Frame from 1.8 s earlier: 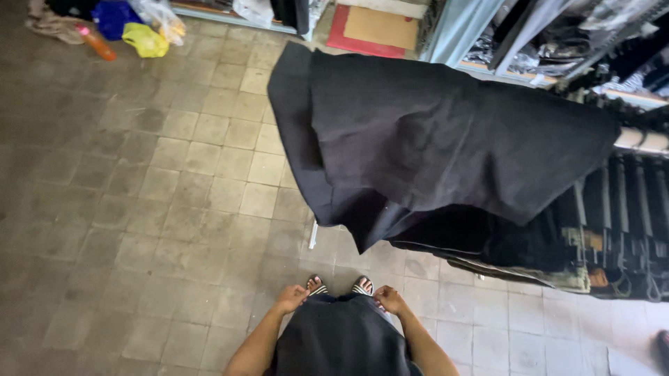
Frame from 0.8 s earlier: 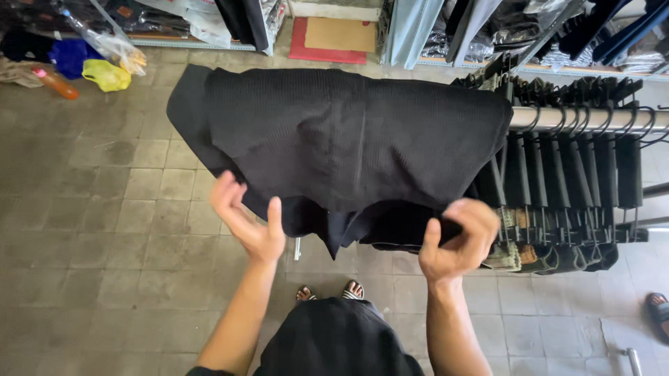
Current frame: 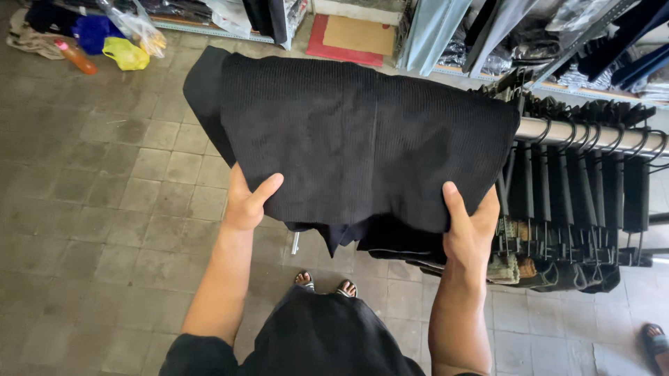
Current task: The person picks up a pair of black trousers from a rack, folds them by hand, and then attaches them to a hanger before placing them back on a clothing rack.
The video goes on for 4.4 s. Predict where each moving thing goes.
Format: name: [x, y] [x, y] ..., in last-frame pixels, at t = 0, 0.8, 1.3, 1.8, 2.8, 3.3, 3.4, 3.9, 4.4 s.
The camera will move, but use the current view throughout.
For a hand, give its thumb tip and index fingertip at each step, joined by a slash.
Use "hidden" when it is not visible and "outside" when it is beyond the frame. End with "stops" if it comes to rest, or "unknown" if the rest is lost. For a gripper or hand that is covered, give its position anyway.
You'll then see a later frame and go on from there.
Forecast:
black corduroy trousers: [366, 141] [362, 145] [359, 146] [370, 151] [372, 154] [360, 161] [361, 154] [378, 153] [367, 145]
left hand: [281, 173]/[274, 156] [238, 171]/[271, 143] [269, 155]/[270, 137] [308, 183]/[297, 147] [313, 183]/[312, 153] [278, 156]/[270, 130] [280, 150]/[272, 128] [303, 179]/[296, 143] [236, 160]/[269, 130]
right hand: [455, 178]/[468, 165] [433, 218]/[469, 183] [404, 228]/[406, 211] [436, 183]/[470, 156] [450, 179]/[512, 148] [430, 212]/[456, 185] [440, 206]/[455, 178] [446, 190]/[471, 169] [398, 224]/[415, 185]

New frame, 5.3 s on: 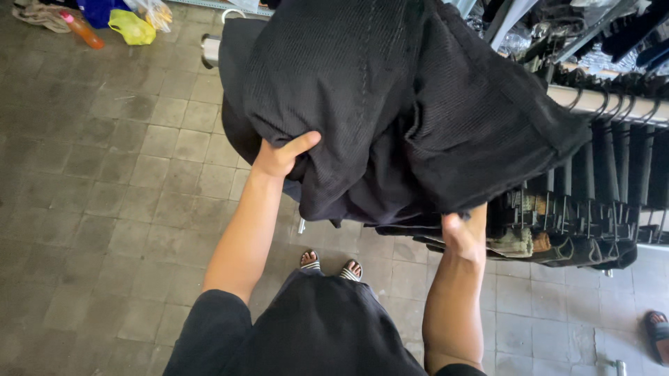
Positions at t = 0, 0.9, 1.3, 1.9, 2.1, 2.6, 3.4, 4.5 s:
black corduroy trousers: [397, 110] [411, 122] [402, 138] [403, 168] [396, 188] [378, 220] [376, 229] [368, 242]
left hand: [317, 131]/[308, 102] [351, 169]/[336, 137] [328, 178]/[327, 150] [305, 237]/[327, 192] [318, 239]/[335, 214] [326, 240]/[335, 229] [368, 259]/[356, 269] [315, 235]/[320, 222]
right hand: [456, 182]/[483, 152] [432, 197]/[465, 168] [415, 197]/[425, 178] [414, 235]/[434, 210] [393, 247]/[419, 223] [375, 236]/[455, 252] [364, 276]/[384, 233] [434, 255]/[418, 244]

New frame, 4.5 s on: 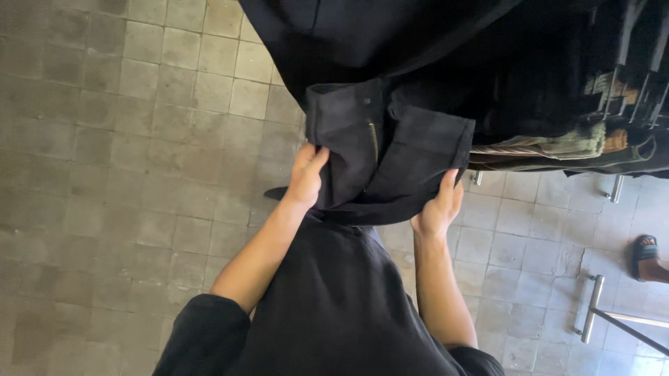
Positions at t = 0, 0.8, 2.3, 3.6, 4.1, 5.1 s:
black corduroy trousers: [385, 155] [365, 160] [376, 168] [351, 162] [348, 159] [346, 155]
left hand: [326, 147]/[330, 134] [340, 158]/[344, 148] [363, 195]/[345, 181] [362, 194]/[344, 170] [364, 190]/[340, 168] [357, 186]/[337, 163]
right hand: [460, 168]/[443, 157] [395, 172]/[416, 140] [416, 123]/[422, 121] [372, 180]/[368, 176] [361, 173]/[365, 174] [359, 185]/[358, 174]

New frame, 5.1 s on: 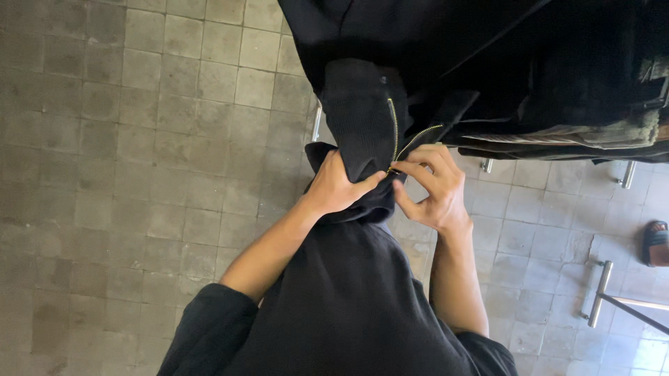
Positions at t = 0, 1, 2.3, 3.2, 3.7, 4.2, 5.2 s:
black corduroy trousers: [376, 146] [396, 149] [379, 157] [386, 158] [385, 177] [378, 170] [385, 178]
left hand: [387, 178]/[363, 154] [393, 185]/[371, 176] [324, 175]/[325, 154] [318, 171]/[303, 163] [310, 167]/[313, 164] [362, 180]/[371, 183] [385, 184]/[383, 168]
right hand: [393, 177]/[391, 166] [438, 148]/[440, 149] [447, 165]/[437, 168] [453, 201]/[461, 189] [468, 187]/[467, 195] [401, 196]/[393, 190] [393, 175]/[392, 172]

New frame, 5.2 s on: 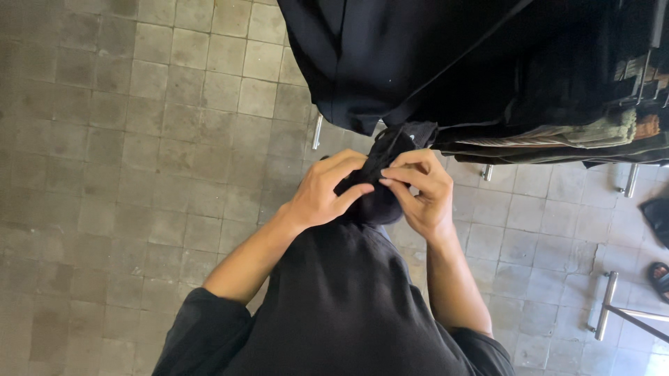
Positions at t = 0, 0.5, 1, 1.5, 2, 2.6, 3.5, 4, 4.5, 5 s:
black corduroy trousers: [376, 178] [375, 167] [369, 169] [349, 161] [374, 169] [349, 164] [385, 182] [390, 195] [394, 183] [376, 185]
left hand: [376, 183]/[374, 168] [363, 168]/[369, 160] [343, 154]/[350, 147] [289, 139]/[300, 123] [283, 126]/[294, 114] [308, 156]/[313, 141] [354, 195]/[351, 181] [346, 189]/[369, 189] [367, 183]/[345, 149] [363, 183]/[340, 147]
right hand: [383, 174]/[382, 171] [389, 176]/[388, 176] [374, 192]/[389, 174] [402, 201]/[412, 198] [463, 227]/[475, 229] [375, 171]/[374, 166] [416, 194]/[408, 187] [416, 197]/[415, 200] [428, 199]/[438, 189] [398, 185]/[406, 179]

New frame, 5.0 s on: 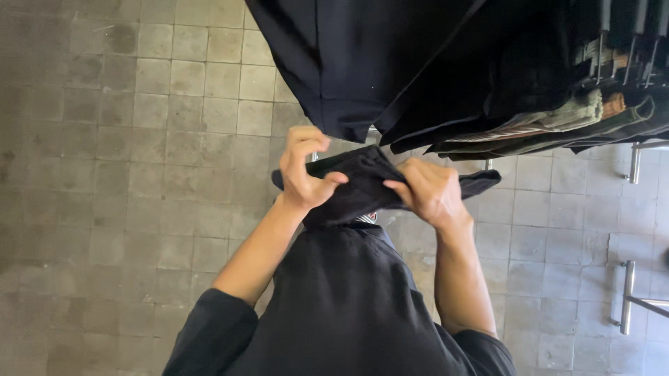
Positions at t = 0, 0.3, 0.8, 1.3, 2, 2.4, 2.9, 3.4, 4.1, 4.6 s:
black corduroy trousers: [364, 184] [391, 192] [440, 193] [449, 197] [446, 207] [488, 246] [539, 277] [596, 257] outside outside
left hand: [348, 181]/[326, 150] [361, 165]/[360, 168] [416, 179]/[411, 160] [451, 177]/[429, 181] [458, 181]/[456, 182] [508, 218]/[502, 220] [548, 238]/[555, 238] [610, 224]/[610, 225] outside outside
right hand: [386, 183]/[394, 177] [416, 179]/[425, 178] [465, 181]/[476, 184] [472, 172]/[475, 173] [473, 214]/[476, 224] [510, 256]/[522, 265] [585, 293]/[583, 305] [640, 263]/[643, 265] outside outside

